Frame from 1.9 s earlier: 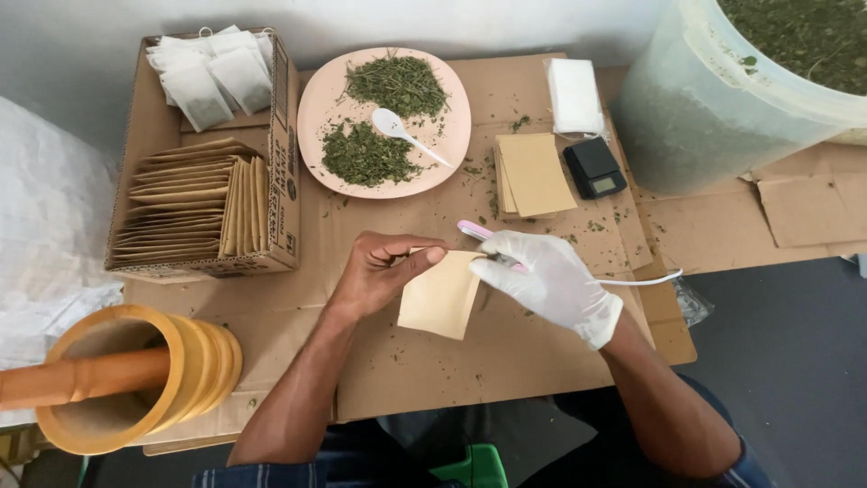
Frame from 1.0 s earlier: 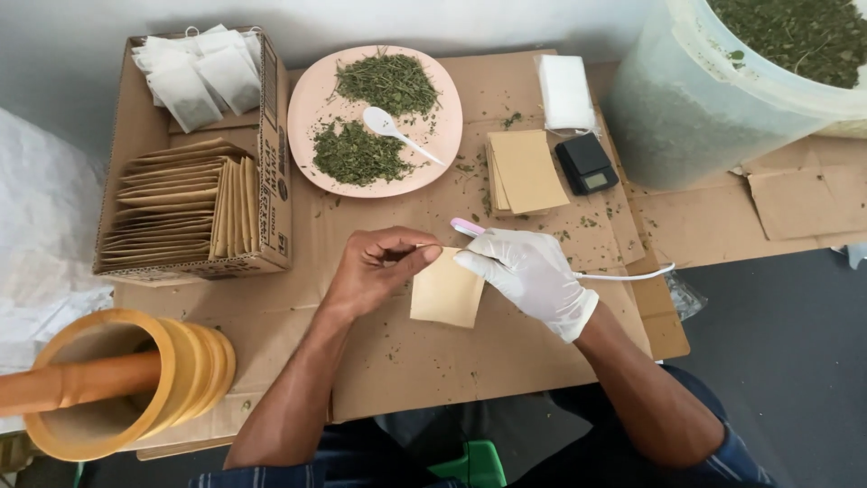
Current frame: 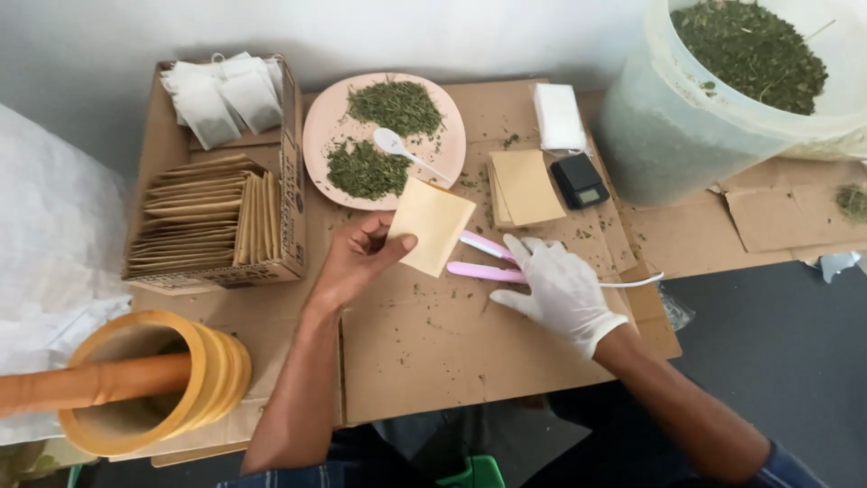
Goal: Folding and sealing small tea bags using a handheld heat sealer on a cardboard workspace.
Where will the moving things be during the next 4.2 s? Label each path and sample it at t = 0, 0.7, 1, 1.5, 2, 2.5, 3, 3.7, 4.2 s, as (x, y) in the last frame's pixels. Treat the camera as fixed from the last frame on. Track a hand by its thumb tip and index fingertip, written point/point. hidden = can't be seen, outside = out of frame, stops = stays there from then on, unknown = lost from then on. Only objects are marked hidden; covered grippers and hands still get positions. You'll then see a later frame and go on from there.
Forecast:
brown paper sachet: (431, 226) (449, 221) (457, 228) (457, 227) (454, 234) (461, 235) (465, 248) (463, 258) (454, 295)
left hand: (419, 239)/(420, 220) (418, 236)/(435, 214) (425, 240)/(442, 218) (432, 243)/(450, 218) (429, 247)/(445, 222) (437, 246)/(454, 222) (451, 257)/(467, 235) (441, 276)/(453, 259) (456, 262)/(464, 251)
right hand: (498, 297)/(510, 240) (478, 244)/(475, 219) (498, 247)/(487, 229) (486, 243)/(473, 229) (485, 259)/(473, 245) (476, 258)/(480, 243) (474, 261)/(471, 254) (489, 256)/(496, 234) (454, 265)/(462, 267)

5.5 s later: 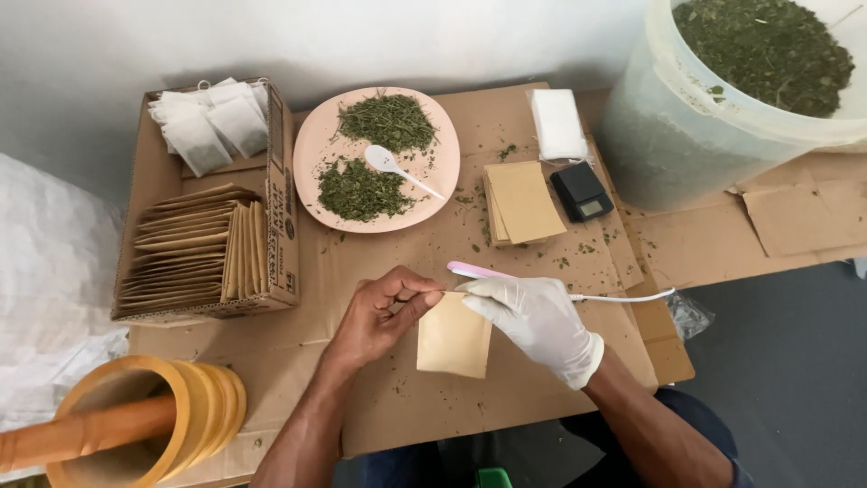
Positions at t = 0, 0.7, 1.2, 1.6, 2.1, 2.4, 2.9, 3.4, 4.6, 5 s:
brown paper sachet: (454, 335) (465, 294) (446, 276) (420, 270) (432, 270) (442, 273) (449, 283) (450, 281) (457, 287) (451, 297)
pink handheld heat sealer: (481, 274) (481, 274) (481, 274) (481, 274) (536, 262) (504, 275) (496, 268) (492, 265) (487, 259) (477, 268)
left hand: (438, 297)/(442, 286) (445, 316)/(448, 259) (443, 304)/(442, 278) (417, 290)/(416, 270) (432, 291)/(430, 268) (442, 300)/(444, 277) (442, 302)/(445, 280) (444, 301)/(449, 276) (428, 285)/(443, 257) (428, 280)/(441, 248)
right hand: (463, 300)/(462, 289) (486, 270)/(483, 264) (507, 276)/(511, 247) (493, 315)/(498, 267) (503, 287)/(519, 210) (492, 302)/(499, 241) (491, 286)/(491, 247) (489, 278)/(491, 245) (489, 265)/(482, 239) (477, 279)/(474, 252)

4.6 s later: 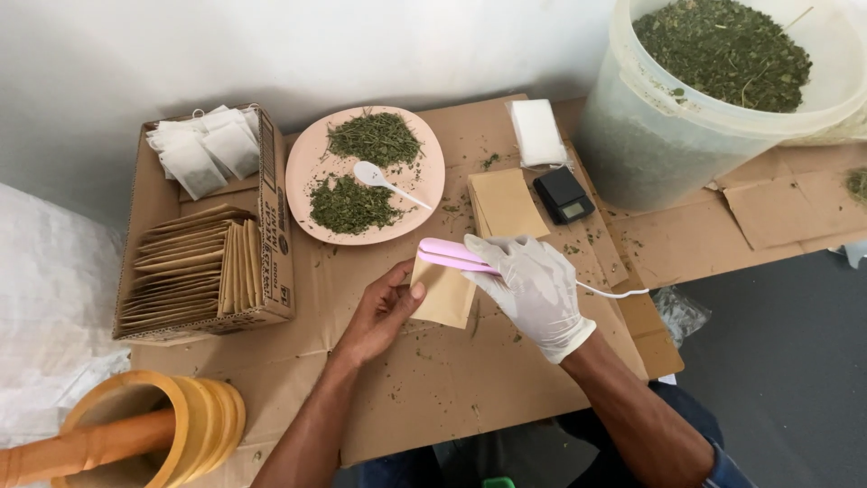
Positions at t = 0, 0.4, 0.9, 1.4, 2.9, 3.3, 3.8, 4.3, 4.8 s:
brown paper sachet: (444, 290) (439, 299) (433, 306) (430, 312) (438, 290) (431, 292) (430, 290) (429, 293) (417, 294)
pink handheld heat sealer: (469, 259) (460, 269) (454, 276) (451, 279) (463, 263) (458, 264) (453, 263) (451, 270) (446, 278)
left hand: (416, 288)/(430, 262) (415, 284)/(427, 252) (419, 289)/(421, 253) (418, 290)/(420, 259) (405, 271)/(428, 270) (407, 269)/(430, 264) (405, 273)/(427, 277) (400, 280)/(420, 270) (375, 293)/(400, 276)
right hand: (472, 265)/(464, 241) (462, 280)/(457, 254) (462, 293)/(452, 261) (458, 292)/(449, 260) (464, 277)/(466, 249) (463, 277)/(465, 249) (460, 277)/(465, 249) (454, 279)/(459, 250) (451, 280)/(456, 253)

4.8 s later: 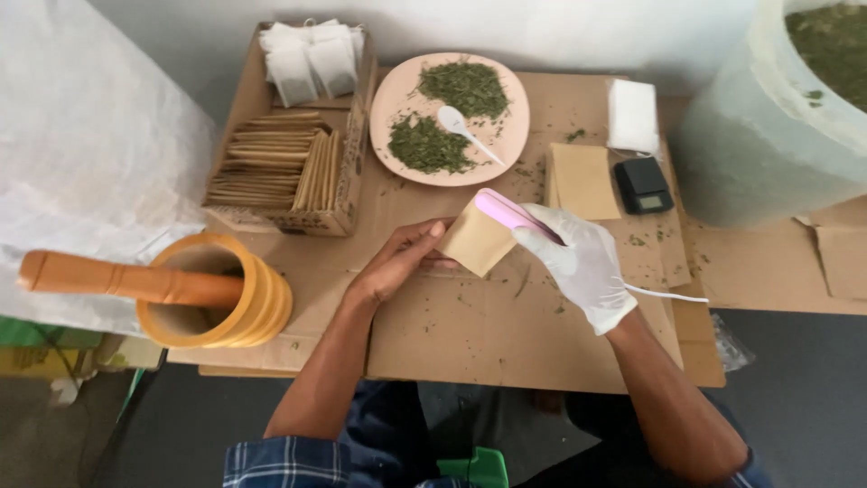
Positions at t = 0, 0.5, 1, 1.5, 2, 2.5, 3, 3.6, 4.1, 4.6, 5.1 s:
brown paper sachet: (478, 237) (484, 230) (489, 226) (490, 224) (487, 228) (489, 231) (488, 234) (478, 248) (450, 240) (290, 123) (313, 143)
pink handheld heat sealer: (519, 221) (533, 212) (545, 212) (550, 214) (551, 230) (551, 222) (541, 208) (527, 225) (547, 215) (538, 239) (535, 241)
left hand: (442, 223)/(464, 218) (452, 244)/(463, 215) (467, 269)/(470, 260) (464, 264)/(467, 262) (462, 261)/(464, 262) (467, 273)/(469, 272) (465, 287)/(474, 274) (462, 237)/(479, 220) (430, 225)/(441, 219) (261, 99)/(218, 140) (286, 125)/(265, 141)
right hand: (516, 231)/(527, 207) (525, 213)/(527, 205) (541, 211)/(529, 206) (545, 216)/(531, 216) (548, 222)/(531, 233) (545, 219)/(531, 218) (532, 221)/(534, 199) (513, 240)/(521, 211) (517, 232)/(528, 192) (525, 253)/(541, 239) (522, 259)/(542, 230)

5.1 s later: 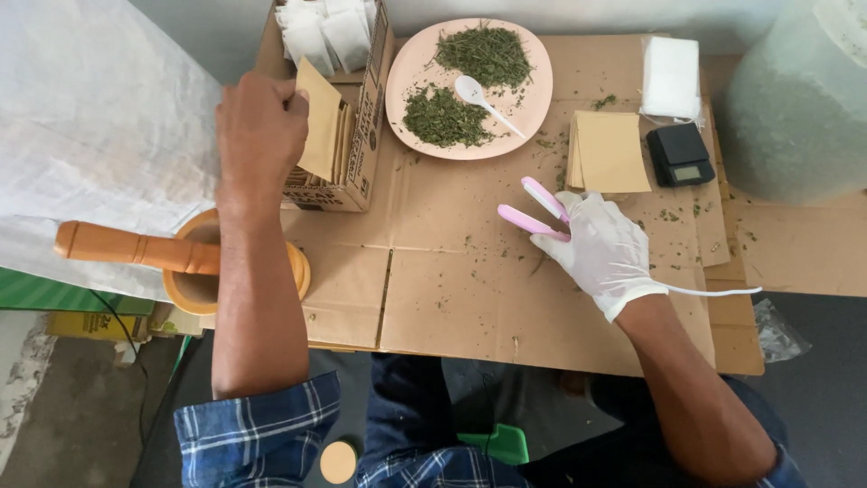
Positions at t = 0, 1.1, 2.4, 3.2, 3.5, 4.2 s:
brown paper sachet: (318, 119) (328, 131) (342, 118) (342, 118) hidden hidden
left hand: (293, 102)/(269, 118) (313, 117)/(299, 136) (371, 165)/(328, 110) (385, 171)/(336, 117) (437, 226)/(443, 201) (435, 224)/(445, 218)
right hand: (539, 238)/(562, 207) (539, 243)/(558, 215) (543, 250)/(561, 214) (543, 251)/(563, 212) (555, 224)/(574, 200) (576, 205)/(574, 195)

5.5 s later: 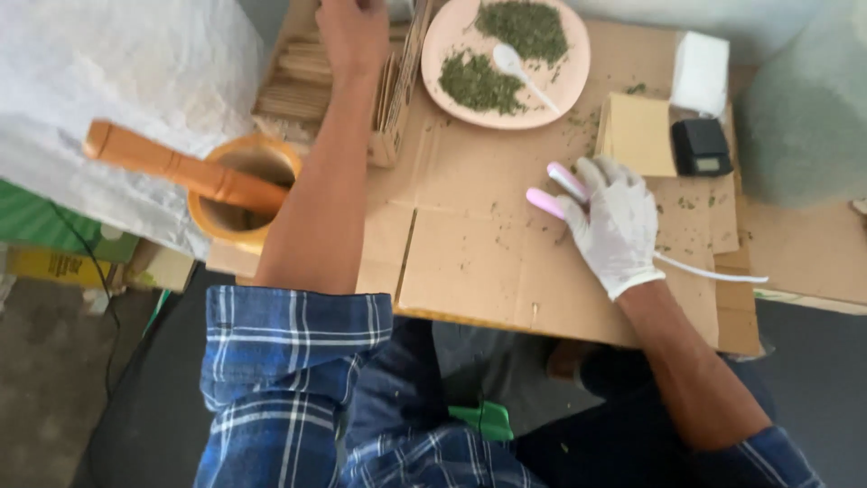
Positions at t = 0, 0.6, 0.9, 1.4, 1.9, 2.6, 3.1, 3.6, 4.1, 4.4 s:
white tea bag: hidden hidden hidden outside outside (586, 186) (577, 195) (580, 196) (587, 191) (589, 195)
left hand: (369, 1)/outside outside/(367, 7) outside outside outside (581, 174)/(583, 160) (584, 159)/(591, 157) (577, 158)/(579, 163) (579, 157)/(586, 166) (579, 156)/(587, 171)
right hand: (541, 200)/(572, 169) (536, 192)/(556, 151) (535, 191)/(556, 150) (541, 195)/(556, 151) (573, 192)/(593, 153) (592, 188)/(595, 181) (588, 199)/(587, 200) (594, 197)/(589, 195) (598, 188)/(589, 192) (605, 191)/(593, 200)

